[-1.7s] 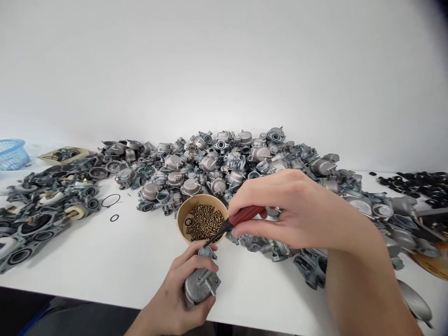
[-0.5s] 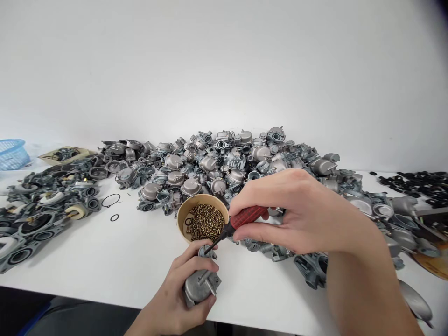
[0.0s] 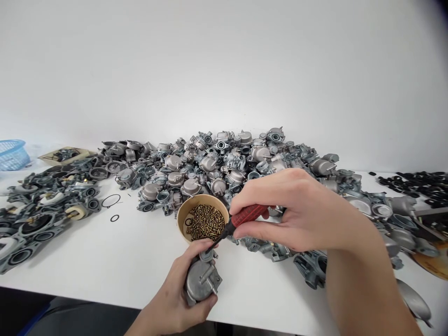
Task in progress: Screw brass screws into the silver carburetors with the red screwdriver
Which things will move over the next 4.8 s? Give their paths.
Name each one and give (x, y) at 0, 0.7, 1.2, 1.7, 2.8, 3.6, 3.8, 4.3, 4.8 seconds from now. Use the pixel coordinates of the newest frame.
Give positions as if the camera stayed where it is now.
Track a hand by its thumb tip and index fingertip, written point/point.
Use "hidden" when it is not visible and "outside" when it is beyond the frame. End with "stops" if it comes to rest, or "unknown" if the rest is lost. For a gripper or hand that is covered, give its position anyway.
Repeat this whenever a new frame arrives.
red-handled screwdriver: (236, 220) (244, 205) (240, 213) (240, 215) (242, 219) stops
left hand: (207, 291)/(205, 244) (205, 291)/(215, 263) (206, 291)/(218, 267) (206, 290)/(218, 268) stops
right hand: (233, 230)/(237, 226) (240, 210)/(249, 209) (235, 217)/(241, 215) (234, 219)/(240, 216) (239, 224)/(247, 224) (241, 225)/(248, 227) (242, 225)/(247, 227) stops

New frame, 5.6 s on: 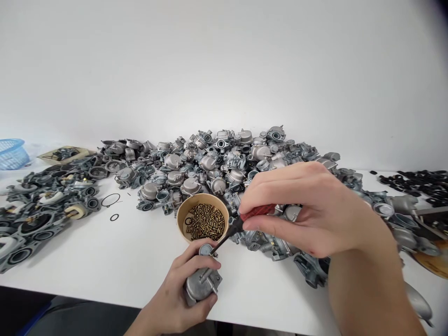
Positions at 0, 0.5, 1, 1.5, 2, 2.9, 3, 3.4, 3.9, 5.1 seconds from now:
red-handled screwdriver: (243, 219) (248, 217) (250, 228) (239, 234) (236, 237) (230, 245) (230, 244) (239, 239) (239, 227) (227, 251)
brass screw: hidden hidden (220, 268) (219, 275) (220, 276) (218, 282) (217, 282) (213, 278) (212, 262) (205, 294)
left hand: (206, 293)/(218, 270) (207, 291)/(217, 270) (206, 295)/(206, 271) (210, 294)/(210, 271) (210, 292)/(210, 271) (209, 293)/(210, 271) (209, 294)/(210, 271) (207, 296)/(209, 270) (207, 298)/(210, 270) (209, 295)/(211, 257)
right hand: (242, 221)/(246, 223) (244, 218)/(253, 222) (247, 224)/(255, 231) (237, 234)/(245, 244) (232, 238)/(240, 248) (226, 247)/(230, 249) (226, 249)/(229, 251) (238, 243)/(223, 224) (237, 229)/(229, 213) (226, 252)/(227, 258)

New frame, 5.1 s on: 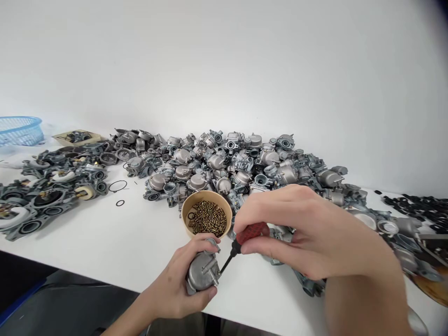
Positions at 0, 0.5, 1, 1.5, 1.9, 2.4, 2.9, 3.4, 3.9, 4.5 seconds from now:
red-handled screwdriver: (241, 241) (239, 242) (238, 241) (237, 237) (237, 234) (236, 232) (237, 234) (236, 236) (229, 241) (227, 236)
brass screw: (219, 275) (218, 283) (216, 279) (218, 276) (220, 274) (222, 266) (220, 274) stops
left hand: (208, 287)/(213, 251) (208, 289)/(215, 254) (208, 289)/(214, 255) (207, 288)/(214, 257) (209, 286)/(216, 254) (210, 286)/(217, 255) (208, 287)/(217, 255) (210, 286)/(216, 255) (211, 287)/(218, 254) (212, 286)/(218, 261)
right hand: (240, 241)/(241, 246) (241, 241)/(237, 246) (239, 241)/(232, 243) (237, 240)/(230, 239) (233, 237)/(230, 231) (235, 235)/(229, 232) (236, 237)/(230, 236) (236, 238)/(232, 238) (229, 239)/(226, 243) (226, 237)/(227, 235)

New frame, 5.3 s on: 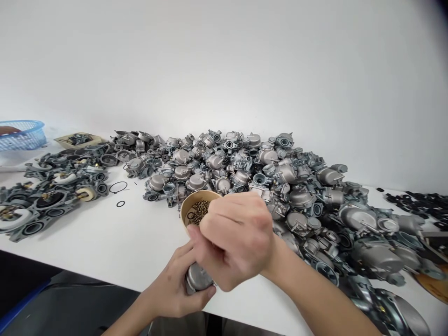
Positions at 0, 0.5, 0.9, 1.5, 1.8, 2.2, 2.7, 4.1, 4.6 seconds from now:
red-handled screwdriver: (222, 231) (222, 228) (221, 221) (222, 219) (222, 220) (222, 219) (222, 220) stops
left hand: (212, 286)/(217, 252) (209, 290)/(215, 252) (209, 287)/(216, 264) (207, 285)/(217, 267) (205, 287)/(213, 263) (205, 289)/(210, 265) stops
right hand: (197, 228)/(224, 251) (205, 216)/(225, 237) (203, 203)/(226, 224) (204, 197)/(226, 217) (204, 195)/(224, 215) (205, 191)/(224, 209) (208, 187)/(225, 203) (214, 188)/(230, 199) (214, 187)/(230, 198)

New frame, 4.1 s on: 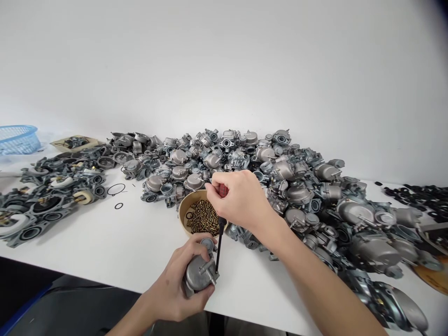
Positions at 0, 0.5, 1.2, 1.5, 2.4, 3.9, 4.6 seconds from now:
red-handled screwdriver: (221, 220) (222, 220) (222, 220) (222, 219) (221, 223) (200, 243) (275, 264)
silver carburetor: (201, 271) (201, 271) (200, 270) (200, 270) (197, 271) (186, 287) (196, 273)
left hand: (203, 285)/(208, 263) (203, 283)/(207, 263) (203, 284)/(208, 263) (204, 284)/(207, 263) (204, 286)/(206, 258) (208, 284)/(211, 259) (200, 276)/(209, 252)
right hand: (211, 186)/(226, 197) (210, 186)/(226, 196) (210, 186)/(227, 196) (211, 186)/(226, 195) (204, 187)/(221, 199) (162, 276)/(150, 274) (286, 289)/(289, 294)

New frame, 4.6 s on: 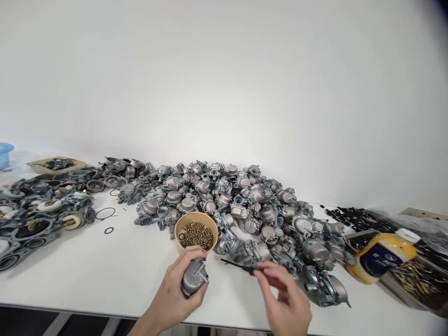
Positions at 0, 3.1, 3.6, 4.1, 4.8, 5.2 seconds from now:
red-handled screwdriver: (253, 272) (241, 282) stops
silver carburetor: (292, 267) (292, 267) (292, 267) (279, 271) (272, 268) (269, 261)

